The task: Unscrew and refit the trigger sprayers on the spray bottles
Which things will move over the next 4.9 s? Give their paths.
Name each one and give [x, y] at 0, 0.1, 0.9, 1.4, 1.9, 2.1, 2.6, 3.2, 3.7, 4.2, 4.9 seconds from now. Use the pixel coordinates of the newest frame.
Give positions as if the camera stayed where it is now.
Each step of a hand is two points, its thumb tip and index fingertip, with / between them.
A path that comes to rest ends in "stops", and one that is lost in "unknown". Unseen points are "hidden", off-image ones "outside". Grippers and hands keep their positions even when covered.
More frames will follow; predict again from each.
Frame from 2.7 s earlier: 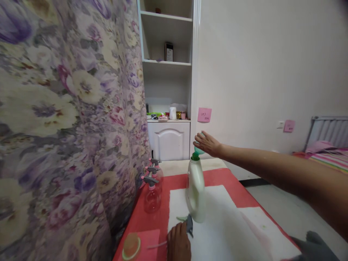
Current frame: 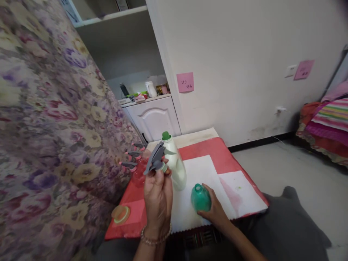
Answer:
green translucent spray bottle: [200, 199] [201, 199] [201, 199] [203, 200] [203, 200] [203, 200] [204, 200] [204, 199] [201, 203] [202, 206] [200, 203]
grey trigger sprayer with pale green collar: [157, 159] [162, 156] [192, 172] [195, 178] [195, 179] stops
left hand: [162, 169]/[159, 162] [168, 165]/[166, 158] [197, 180]/[192, 173] [201, 186]/[196, 181] [202, 187]/[197, 183] [203, 188]/[198, 184] [204, 188]/[198, 185] [202, 188]/[199, 184] [199, 192]/[198, 184] stops
right hand: [199, 211]/[204, 186] [199, 211]/[204, 185] [200, 212]/[204, 185] [201, 212]/[204, 184] [201, 211]/[203, 184] [201, 212]/[204, 184] [202, 211]/[203, 185] [204, 206]/[205, 183] [200, 191]/[195, 181] [199, 191]/[200, 188] [199, 191]/[195, 186]

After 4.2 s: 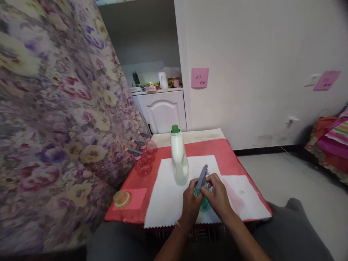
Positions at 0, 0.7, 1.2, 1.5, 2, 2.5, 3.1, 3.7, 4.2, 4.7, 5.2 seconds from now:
green translucent spray bottle: [204, 202] [203, 200] [204, 198] [207, 194] [207, 193] [208, 192] [205, 196] stops
left hand: [202, 191]/[201, 181] [202, 190]/[200, 181] [200, 188]/[201, 179] [202, 185]/[202, 179] [203, 184]/[202, 180] [202, 186]/[204, 178] [202, 188]/[200, 177] [203, 187]/[200, 180] [194, 178]/[195, 174] [204, 176]/[201, 180] [203, 177]/[200, 181]
right hand: [203, 187]/[204, 184] [203, 188]/[199, 182] [205, 188]/[202, 179] [205, 201]/[204, 180] [203, 203]/[204, 181] [206, 198]/[205, 178] [205, 186]/[200, 183] [205, 187]/[201, 179] [201, 186]/[204, 183] stops

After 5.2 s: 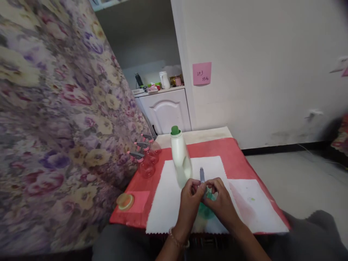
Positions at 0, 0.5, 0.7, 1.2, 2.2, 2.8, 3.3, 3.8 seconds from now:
green translucent spray bottle: [206, 207] [206, 207] [206, 207] [206, 207] [199, 208] [162, 192] [143, 184] [143, 185]
grey trigger sprayer with pale green collar: [202, 179] [202, 179] [202, 180] [203, 181] [192, 188] [153, 177] [133, 171] [132, 171]
left hand: [205, 184]/[202, 188] [204, 184]/[201, 188] [205, 185]/[202, 189] [201, 181]/[203, 186] [202, 222]/[194, 193] unknown
right hand: [203, 193]/[205, 186] [207, 196]/[208, 187] [213, 193]/[213, 198] [220, 191]/[221, 196] [214, 209]/[211, 201] [211, 212]/[208, 207] [209, 215]/[207, 208] [208, 214]/[205, 208]

